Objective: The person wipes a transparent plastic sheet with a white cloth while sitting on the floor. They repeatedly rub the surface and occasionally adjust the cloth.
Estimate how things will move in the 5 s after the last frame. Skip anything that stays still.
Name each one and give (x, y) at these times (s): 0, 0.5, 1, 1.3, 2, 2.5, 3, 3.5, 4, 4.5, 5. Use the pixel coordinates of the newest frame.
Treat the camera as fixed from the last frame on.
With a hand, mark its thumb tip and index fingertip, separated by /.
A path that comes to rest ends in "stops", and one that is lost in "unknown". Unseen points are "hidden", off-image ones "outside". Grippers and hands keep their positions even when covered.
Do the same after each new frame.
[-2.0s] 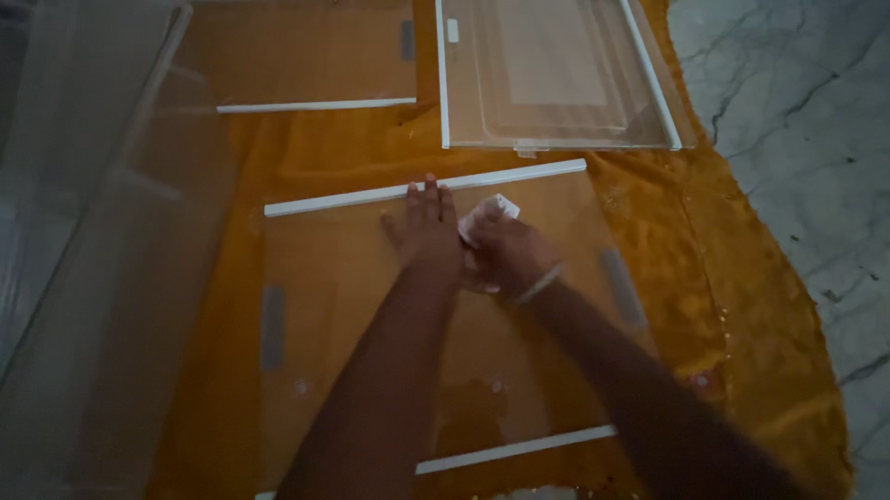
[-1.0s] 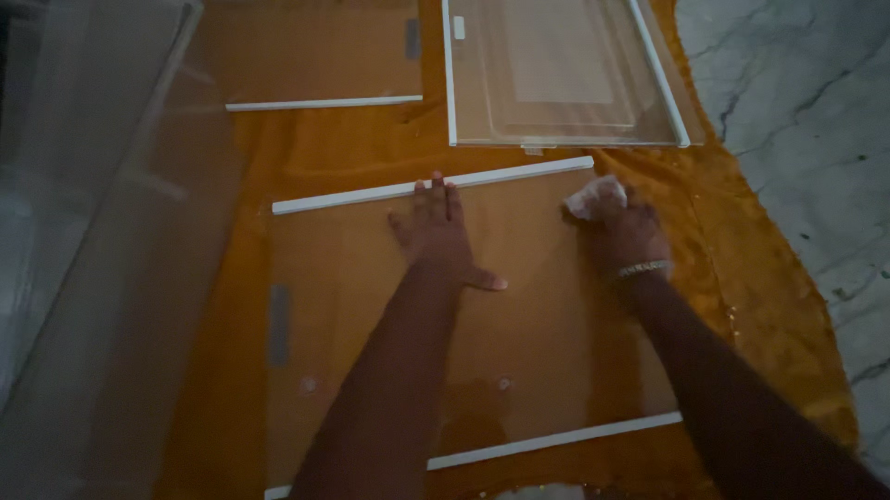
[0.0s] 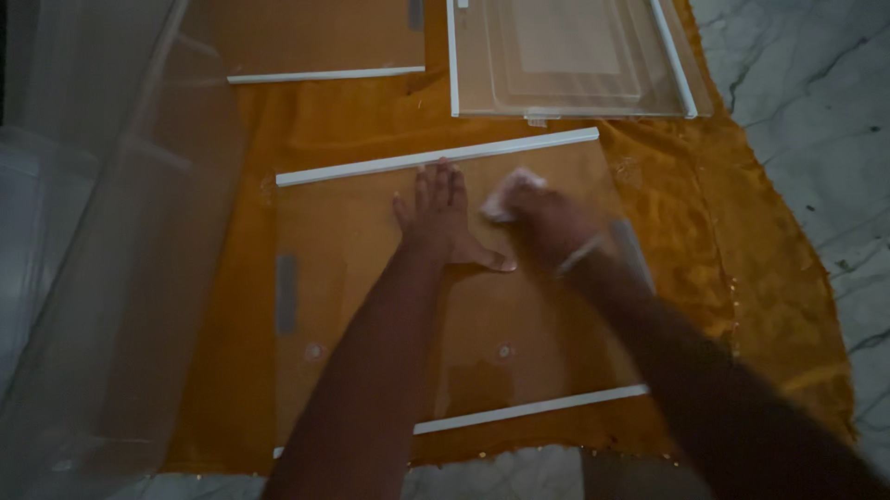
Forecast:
white wiping cloth: (510, 196) (499, 197) (583, 183) (539, 203) (605, 191) (527, 196) (511, 231) (542, 241) (535, 239) (548, 244) (616, 219)
left hand: (506, 272)/(453, 171) (511, 269)/(456, 168) (509, 274)/(453, 170) (505, 277)/(452, 172) (519, 267)/(465, 189) (517, 267)/(463, 189) (516, 298)/(461, 192) (514, 302)/(460, 195) (517, 300)/(465, 202) (493, 287)/(481, 248) (498, 284)/(477, 241)
right hand: (514, 218)/(510, 211) (497, 225)/(492, 211) (563, 208)/(567, 193) (543, 230)/(535, 214) (591, 216)/(592, 208) (532, 222)/(530, 213) (516, 269)/(506, 247) (547, 262)/(545, 242) (521, 286)/(520, 258) (543, 274)/(539, 260) (606, 240)/(609, 220)

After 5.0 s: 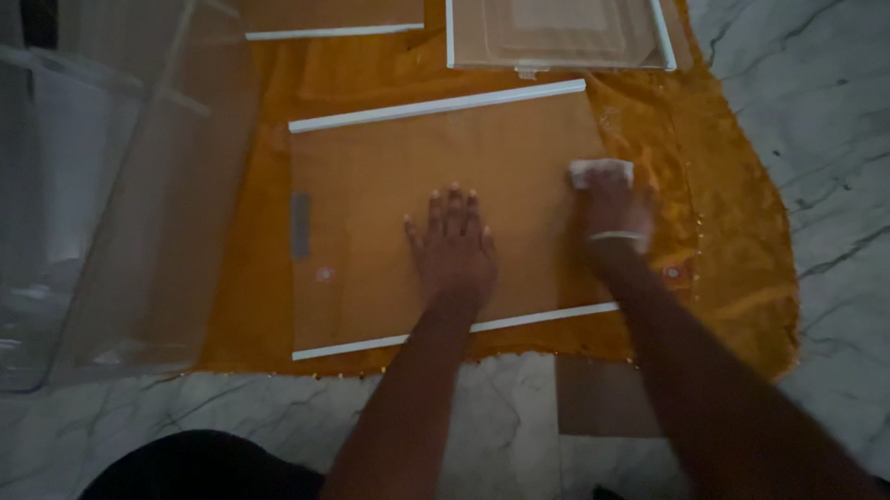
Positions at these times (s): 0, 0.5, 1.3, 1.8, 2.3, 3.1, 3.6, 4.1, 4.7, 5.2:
white wiping cloth: (599, 174) (574, 178) (548, 211) (587, 258) (601, 254) (544, 292) (575, 283) (628, 274) (621, 270) (572, 277)
left hand: (487, 230)/(469, 191) (486, 236)/(469, 197) (483, 244)/(473, 215) (505, 265)/(482, 230) (510, 285)/(492, 245) (508, 288)/(478, 245) (506, 288)/(481, 244) (505, 287)/(482, 245) (529, 280)/(505, 239) (543, 265)/(504, 240)
right hand: (589, 193)/(593, 175) (571, 204)/(562, 183) (545, 243)/(545, 220) (593, 296)/(583, 275) (591, 281)/(591, 266) (549, 310)/(545, 300) (569, 292)/(566, 285) (634, 273)/(625, 274) (629, 273)/(620, 274) (575, 304)/(563, 285)

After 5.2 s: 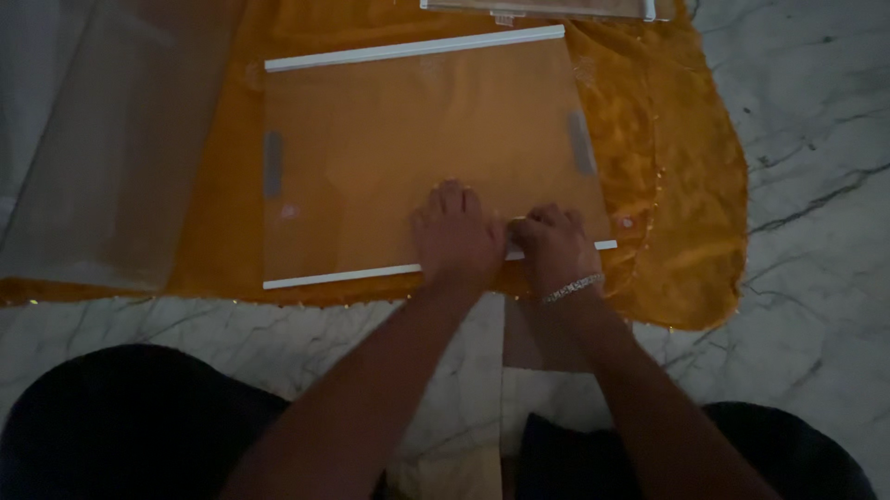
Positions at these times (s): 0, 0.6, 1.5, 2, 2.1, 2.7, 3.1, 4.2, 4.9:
white wiping cloth: (520, 228) (549, 229) (583, 227) (583, 225) (531, 233) (517, 232) (568, 233) (534, 229) (512, 235)
left hand: (494, 215)/(460, 189) (475, 227)/(457, 188) (469, 231)/(456, 184) stops
right hand: (520, 253)/(511, 235) (540, 244)/(541, 238) (589, 238)/(582, 237) (584, 230)/(579, 222) (535, 240)/(538, 229) (518, 259)/(517, 246) (563, 255)/(564, 250) (534, 263)/(533, 250) (523, 256)/(526, 243)

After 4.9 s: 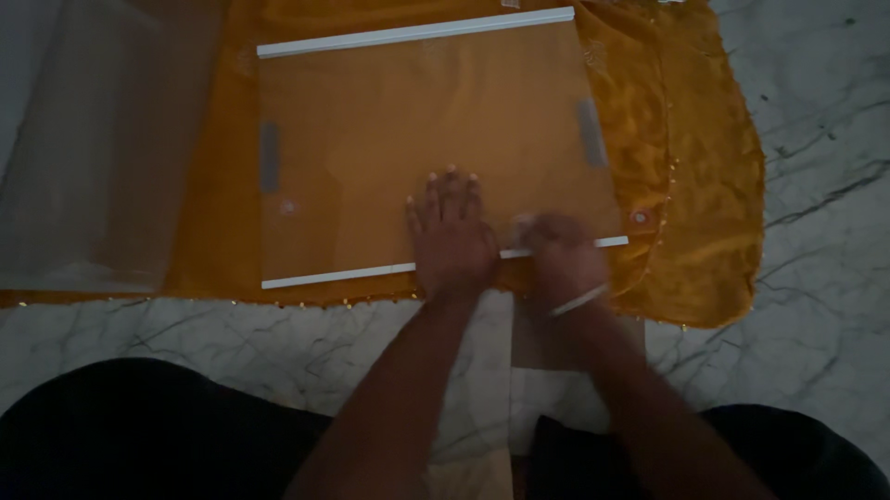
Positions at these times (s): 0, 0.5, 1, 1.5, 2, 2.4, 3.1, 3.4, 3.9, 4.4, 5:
white wiping cloth: (526, 228) (577, 203) (606, 202) (666, 220) (492, 248) (632, 204) (581, 225) (593, 224) (608, 221) (589, 222) (607, 214)
left hand: (481, 225)/(468, 178) (485, 217)/(470, 174) (503, 210)/(492, 172) (615, 255)/(609, 236) (466, 238)/(448, 195) (460, 237)/(437, 194) (453, 212)/(435, 179) stops
right hand: (537, 248)/(540, 236) (594, 209)/(579, 182) (622, 208)/(616, 195) (673, 223)/(673, 197) (501, 273)/(502, 252) (624, 211)/(626, 209) (580, 233)/(589, 235) (585, 229)/(584, 221) (613, 223)/(610, 218) (593, 225)/(596, 227) (603, 218)/(607, 213)

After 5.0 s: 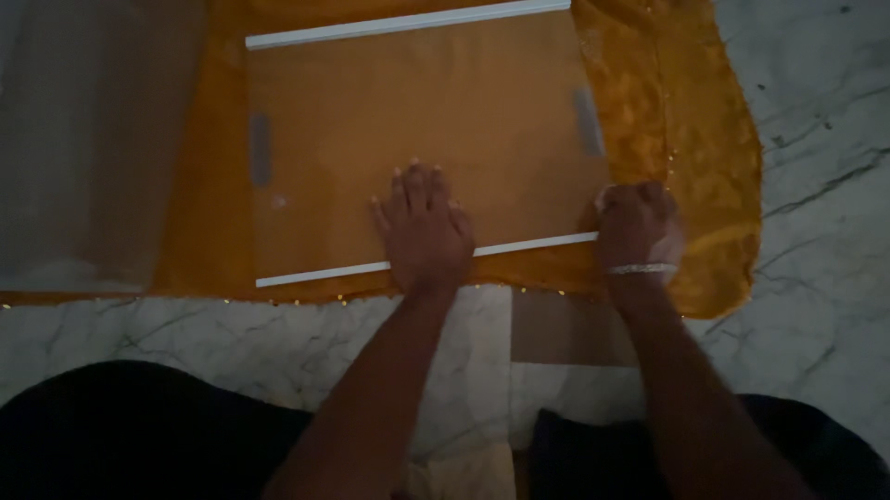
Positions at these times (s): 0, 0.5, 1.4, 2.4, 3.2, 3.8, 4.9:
white wiping cloth: (606, 200) (571, 205) (491, 219) (556, 189) (516, 195) (511, 200) (540, 173)
right hand: (602, 204)/(606, 199) (577, 218)/(582, 214) (503, 244)/(496, 232) (554, 220)/(557, 213) (525, 226)/(520, 213) (522, 217)/(513, 200) (560, 168)/(542, 161)

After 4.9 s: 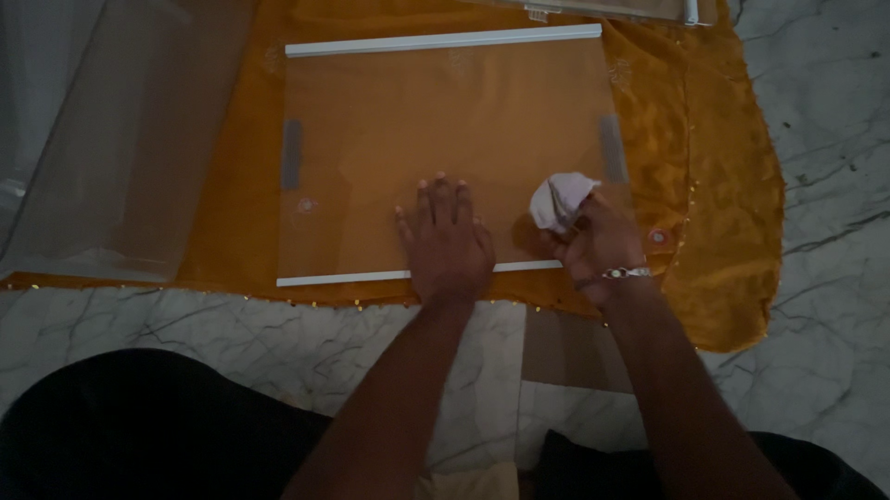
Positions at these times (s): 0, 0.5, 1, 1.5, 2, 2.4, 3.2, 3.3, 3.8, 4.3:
white wiping cloth: (562, 201) (577, 199) (534, 218) (585, 202) (543, 213) (517, 216) (583, 195) (608, 194) (599, 195) (528, 198)
left hand: (475, 223)/(458, 184) (475, 225)/(457, 185) (477, 223)/(457, 184) (476, 225)/(460, 185) (477, 224)/(460, 181) (483, 222)/(461, 185) (488, 217)/(464, 190) (492, 216)/(464, 188) (490, 222)/(472, 183) (493, 227)/(474, 184)
right hand: (583, 198)/(564, 189) (575, 206)/(587, 202) (536, 246)/(540, 221) (583, 228)/(578, 207) (544, 252)/(538, 226) (503, 269)/(497, 240) (581, 222)/(566, 201) (602, 215)/(598, 198) (584, 216)/(577, 192) (532, 240)/(521, 221)

